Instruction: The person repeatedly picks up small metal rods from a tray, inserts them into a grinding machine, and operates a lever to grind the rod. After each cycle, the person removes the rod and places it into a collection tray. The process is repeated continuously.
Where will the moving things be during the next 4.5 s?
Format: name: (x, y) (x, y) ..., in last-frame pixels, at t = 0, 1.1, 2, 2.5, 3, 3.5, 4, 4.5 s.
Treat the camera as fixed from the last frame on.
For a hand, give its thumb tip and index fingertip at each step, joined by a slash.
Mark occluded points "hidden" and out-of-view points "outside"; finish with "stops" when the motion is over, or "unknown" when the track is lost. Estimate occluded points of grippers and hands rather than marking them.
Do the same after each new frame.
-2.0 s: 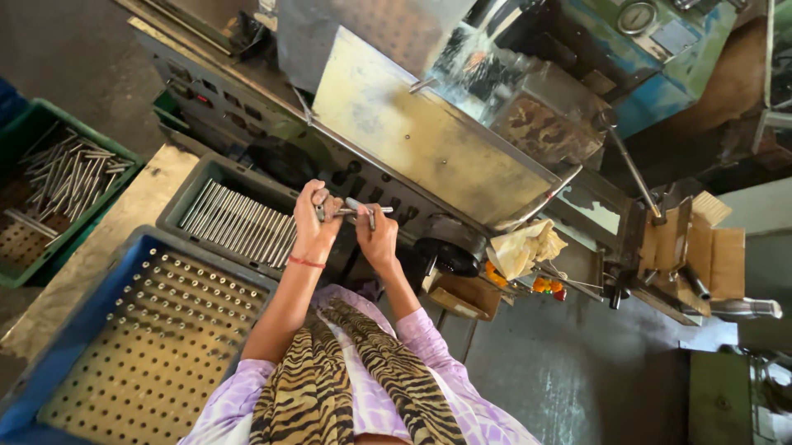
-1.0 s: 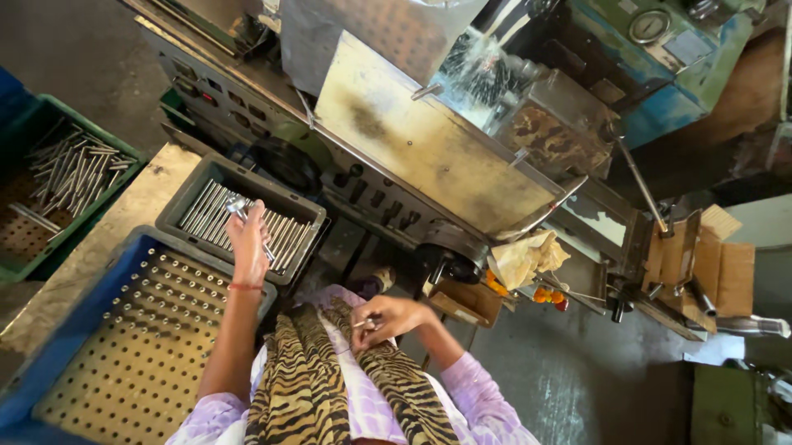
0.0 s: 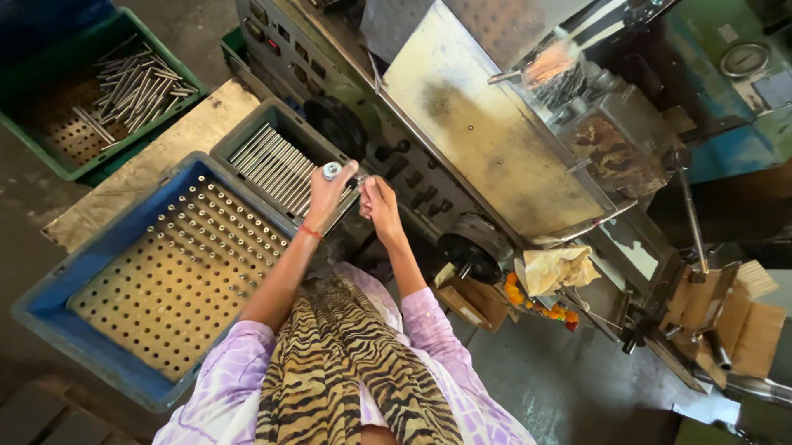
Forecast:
steel rod: (330, 172) (340, 204) hidden hidden hidden hidden hidden hidden
steel rod: hidden hidden hidden (305, 234) (397, 204) (388, 215) (425, 215) (432, 205)
ring-shaped steel driving dog: (333, 171) (387, 148) (405, 218) (388, 206) (404, 201) (415, 194) (436, 207) (456, 184)
small steel hex key: (361, 180) (421, 170) (430, 238) (418, 227) (429, 222) (435, 224) (455, 237) (471, 213)
left hand: (353, 162)/(343, 180) (348, 197)/(346, 196) (252, 249)/(252, 255) (309, 193)/(319, 187) (409, 208)/(409, 191) (425, 205)/(422, 197) (448, 223)/(445, 209) (466, 195)/(467, 186)
right hand: (372, 176)/(363, 186) (415, 167)/(414, 161) (423, 233)/(424, 228) (409, 221)/(409, 215) (430, 222)/(425, 217) (442, 222)/(432, 228) (455, 234)/(458, 227) (472, 210)/(471, 211)

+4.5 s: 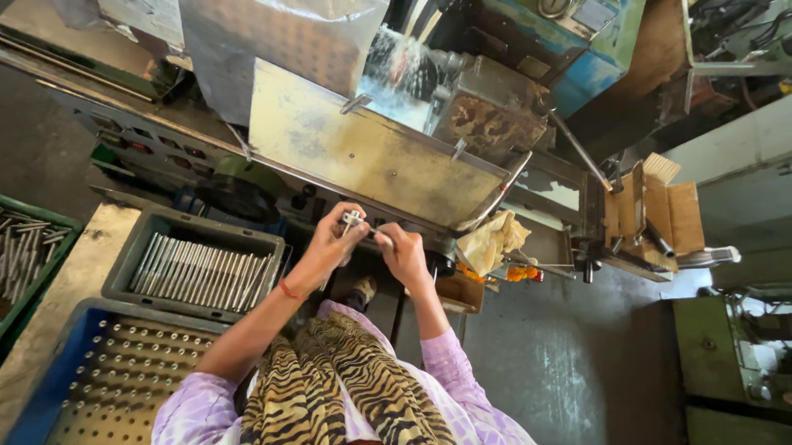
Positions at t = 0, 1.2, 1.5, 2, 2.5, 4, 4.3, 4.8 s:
steel rod: hidden (413, 33) (413, 33) (414, 50) (414, 51) (384, 95) (318, 159) (292, 198)
steel rod: (338, 250) (438, 81) (422, 53) (424, 57) (421, 46) (414, 30) (414, 30) hidden
ring-shaped steel driving dog: (353, 219) (442, 51) (411, 31) (408, 30) (406, 30) (394, 20) (394, 20) hidden
ring-shaped steel driving dog: hidden (391, 21) (391, 21) (396, 33) (396, 34) (379, 76) (316, 158) (273, 194)
flat steel snap gauge: (459, 148) (459, 148) (459, 148) (459, 148) (459, 148) (459, 148) (459, 148) (381, 168)
left hand: (364, 226)/(362, 217) (455, 51)/(448, 48) (426, 21)/(414, 15) (425, 21)/(418, 24) (423, 26)/(409, 25) (400, 74)/(397, 86) (335, 150)/(331, 164) (260, 173)/(256, 164)
right hand: (379, 235)/(381, 235) (565, 119)/(569, 123) (606, 147)/(602, 166) (609, 155)/(604, 169) (611, 153)/(606, 168) (515, 255)/(511, 262) (487, 156)/(495, 160) (368, 168)/(368, 173)

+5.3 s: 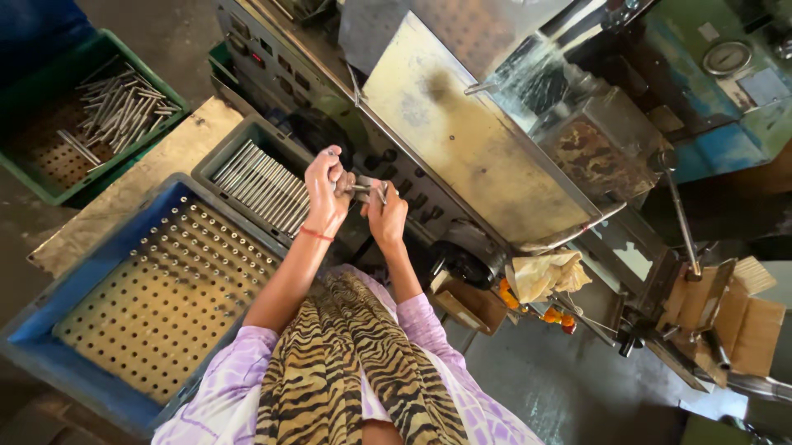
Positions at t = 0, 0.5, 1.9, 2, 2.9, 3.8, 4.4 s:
steel rod: (358, 188) (343, 201) (376, 204) (379, 198) (319, 195) (317, 182) (300, 194)
ring-shaped steel driving dog: (339, 185) (321, 196) (352, 195) (355, 192) (293, 175) (316, 181) (300, 193)
flat steel snap gauge: (368, 189) (365, 214) (384, 208) (389, 202) (578, 167) (564, 176) (564, 176)
small steel hex key: (382, 197) (389, 223) (407, 215) (411, 210) hidden (358, 191) (342, 198)
left hand: (333, 159)/(336, 155) (320, 164)/(324, 162) (362, 164)/(357, 164) (365, 160)/(355, 163) (307, 161)/(305, 174) (339, 173)/(334, 191) (323, 182)/(312, 202)
right hand: (373, 187)/(371, 190) (384, 208)/(373, 220) (400, 202)/(388, 213) (401, 197)/(394, 210) (575, 158)/(579, 172) (366, 187)/(356, 199) (353, 194)/(342, 208)

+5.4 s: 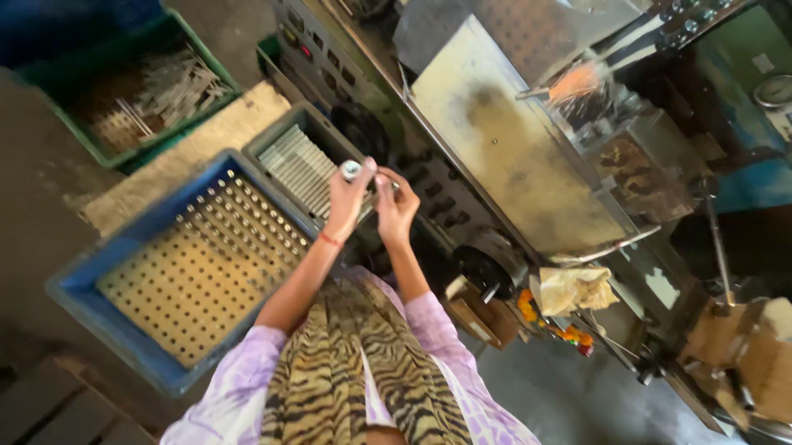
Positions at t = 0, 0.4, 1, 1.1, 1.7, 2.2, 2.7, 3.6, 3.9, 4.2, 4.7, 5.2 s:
steel rod: (350, 172) (355, 206) hidden hidden hidden hidden hidden hidden hidden hidden hidden hidden
steel rod: hidden hidden hidden hidden (300, 233) (405, 225) (433, 200) (463, 203) (507, 198) (547, 181) (605, 112) (585, 87)
ring-shaped steel driving dog: (351, 171) (455, 177) (434, 228) (428, 224) (407, 215) (422, 201) (436, 199) (497, 187) (535, 177) (572, 165) (616, 81) (605, 63)
small steel hex key: (389, 183) (478, 206) (456, 254) (450, 250) (433, 238) (448, 224) (465, 233) (509, 227) (551, 219) (586, 212) hidden hidden
long steel tailstock lever: (718, 248) (718, 248) (718, 248) (718, 248) (718, 248) (718, 248) (718, 248) (718, 248) (718, 248) (718, 248) (721, 236) (698, 253)
left hand: (365, 161)/(364, 176) (362, 210)/(363, 210) (276, 263)/(272, 259) (274, 255)/(270, 256) (293, 192)/(298, 190) (426, 210)/(426, 199) (454, 211)/(449, 201) (508, 204)/(504, 202) (551, 189)/(546, 186) (597, 175)/(590, 171) (638, 84)/(628, 84) (611, 56)/(600, 50)
right hand: (380, 177)/(379, 171) (477, 201)/(473, 196) (451, 247)/(451, 242) (444, 244)/(445, 239) (425, 230)/(425, 225) (444, 220)/(443, 214) (467, 225)/(453, 236) (504, 226)/(496, 236) (545, 224)/(540, 230) (584, 206)/(575, 217) (747, 245)/(744, 250) (731, 282)/(710, 299)

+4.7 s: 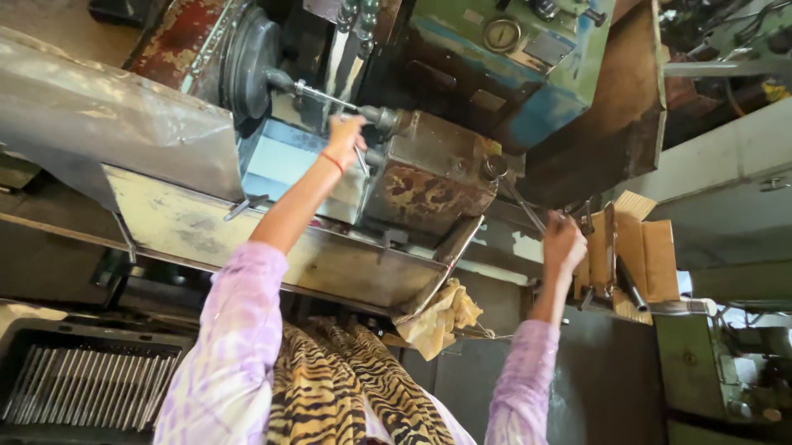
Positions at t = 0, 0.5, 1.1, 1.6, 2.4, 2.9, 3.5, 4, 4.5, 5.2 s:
steel rod: (328, 98) (326, 99) (309, 99) (309, 98) (284, 187) (142, 308) (132, 382) (125, 402) (120, 435) (144, 421)
steel rod: (358, 151) (330, 128) (328, 96) (330, 96) (325, 97) (325, 97) hidden hidden hidden hidden
ring-shaped steel driving dog: (301, 88) (303, 85) (286, 89) (285, 89) (276, 152) (146, 302) (111, 384) (89, 415) (84, 442) (130, 414)
ring-shaped steel driving dog: (345, 119) (326, 102) (303, 83) (302, 84) (297, 87) (297, 87) hidden hidden hidden hidden
flat steel snap gauge: (386, 244) (386, 244) (386, 244) (386, 244) (386, 244) (388, 234) (124, 408) outside outside outside
small steel hex key: hidden hidden hidden hidden hidden hidden hidden (156, 441) (175, 425) (171, 444)
long steel tailstock lever: (528, 210) (528, 218) (530, 212) (530, 217) (533, 225) stops
left hand: (369, 109)/(361, 112) (333, 86)/(321, 83) (325, 83)/(301, 74) (323, 79)/(301, 72) (296, 155)/(289, 176) (157, 297)/(158, 315) (62, 383)/(66, 373) (29, 424)/(33, 429) outside (111, 424)/(111, 404)
right hand: (550, 213)/(551, 216) (563, 237)/(558, 257) (569, 234)/(562, 248) (560, 245)/(558, 255) (454, 341)/(448, 347) (374, 229)/(402, 236) (139, 390)/(146, 386) (129, 438)/(139, 431) (156, 418)/(168, 410) (152, 429)/(170, 429)

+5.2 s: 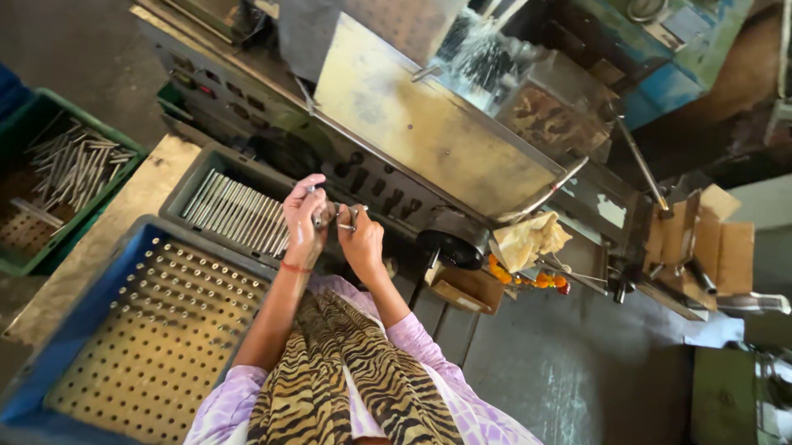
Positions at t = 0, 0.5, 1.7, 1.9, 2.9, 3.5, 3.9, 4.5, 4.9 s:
steel rod: (329, 208) (350, 194) (289, 202) (291, 217) (306, 237) hidden hidden hidden hidden
steel rod: hidden hidden hidden hidden hidden hidden (240, 284) (329, 237) (348, 232)
ring-shaped steel driving dog: (316, 204) (316, 191) (289, 201) (291, 217) (356, 193) (352, 211) (331, 218) (334, 203) (350, 231)
flat steel snap gauge: (345, 216) (382, 195) (517, 132) stops
small steel hex key: (348, 226) hidden (329, 202) (326, 203) (388, 205) (381, 220) (364, 224) (368, 214) (373, 226)
left hand: (321, 192)/(322, 179) (310, 160)/(306, 162) (309, 185)/(300, 209) (312, 198)/(292, 218) (299, 249)/(303, 245) (234, 304)/(234, 310) (220, 260)/(218, 270) (344, 214)/(340, 197) (357, 238)/(351, 220)
right hand: (340, 209)/(348, 217) (401, 189)/(389, 200) (337, 196)/(330, 204) (328, 196)/(315, 199) (384, 202)/(383, 198) (374, 221)/(374, 216) (356, 223)/(355, 217) (364, 212)/(363, 204) (379, 219)/(374, 238)

